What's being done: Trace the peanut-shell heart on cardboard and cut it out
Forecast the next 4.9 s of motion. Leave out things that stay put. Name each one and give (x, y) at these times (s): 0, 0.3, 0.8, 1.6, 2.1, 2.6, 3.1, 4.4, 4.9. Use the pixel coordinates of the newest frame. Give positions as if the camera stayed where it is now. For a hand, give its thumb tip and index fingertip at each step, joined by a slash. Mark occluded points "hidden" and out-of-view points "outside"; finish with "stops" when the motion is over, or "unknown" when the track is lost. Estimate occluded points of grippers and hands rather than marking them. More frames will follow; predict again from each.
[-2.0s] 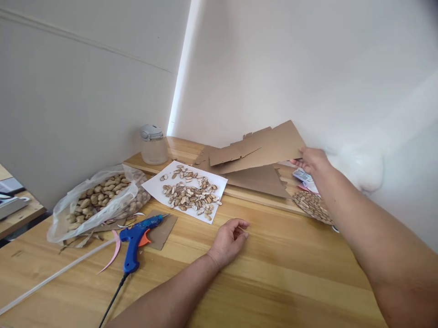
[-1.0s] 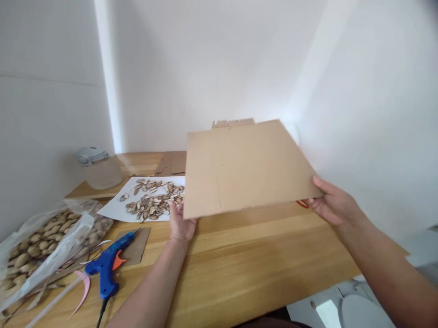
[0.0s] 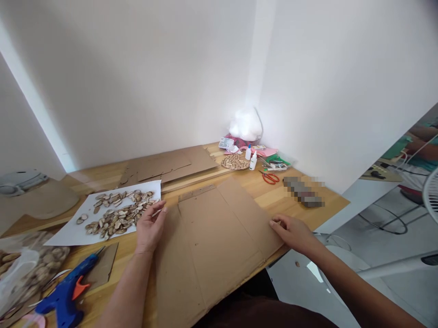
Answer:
peanut-shell heart: (235, 162) (235, 162) (235, 162) (227, 180) (221, 242) (219, 244) (220, 250) stops
left hand: (167, 208)/(165, 203) (188, 218)/(189, 210) (214, 253)/(218, 227) (211, 248)/(210, 223) (195, 222)/(199, 211) (194, 220)/(200, 213) stops
right hand: (271, 221)/(272, 225) (262, 195)/(261, 192) (243, 162)/(241, 165) (245, 179)/(244, 181) (238, 221)/(242, 224) (243, 236)/(238, 219) (242, 254)/(239, 220) (245, 273)/(240, 225) (240, 278)/(238, 229)

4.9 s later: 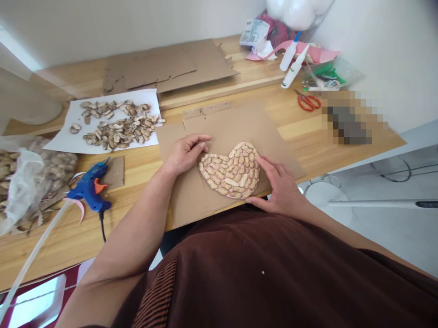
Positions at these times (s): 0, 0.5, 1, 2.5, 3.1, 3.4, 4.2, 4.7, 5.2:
left hand: (205, 144)/(211, 139) (205, 145)/(210, 139) (196, 144)/(201, 135) (200, 167)/(208, 140) (202, 167)/(210, 142) (199, 166)/(208, 140) (182, 171)/(181, 153) (204, 194)/(194, 169) (216, 199)/(202, 164)
right hand: (248, 198)/(256, 157) (248, 196)/(254, 158) (241, 190)/(248, 155) (242, 193)/(249, 155) (243, 193)/(248, 156) (245, 192)/(251, 154) (264, 170)/(262, 153) (266, 162)/(261, 147) (254, 181)/(254, 150)

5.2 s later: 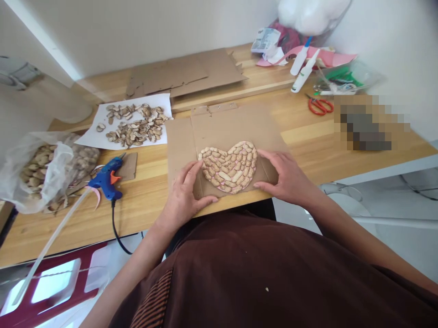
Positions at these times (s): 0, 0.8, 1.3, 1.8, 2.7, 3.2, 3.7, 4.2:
left hand: (217, 198)/(204, 162) (215, 198)/(218, 181) stops

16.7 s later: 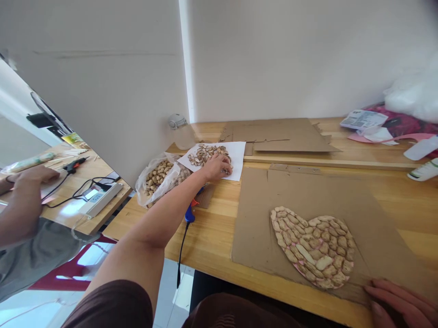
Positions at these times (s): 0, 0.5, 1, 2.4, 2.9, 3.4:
black pen: hidden hidden hidden outside outside (434, 281)
pile of cut peanut shell pieces: (209, 157) (217, 159) (219, 159) (226, 169) stops
left hand: (227, 174)/(230, 174) (212, 161)/(214, 160) (209, 165)/(210, 164) unknown

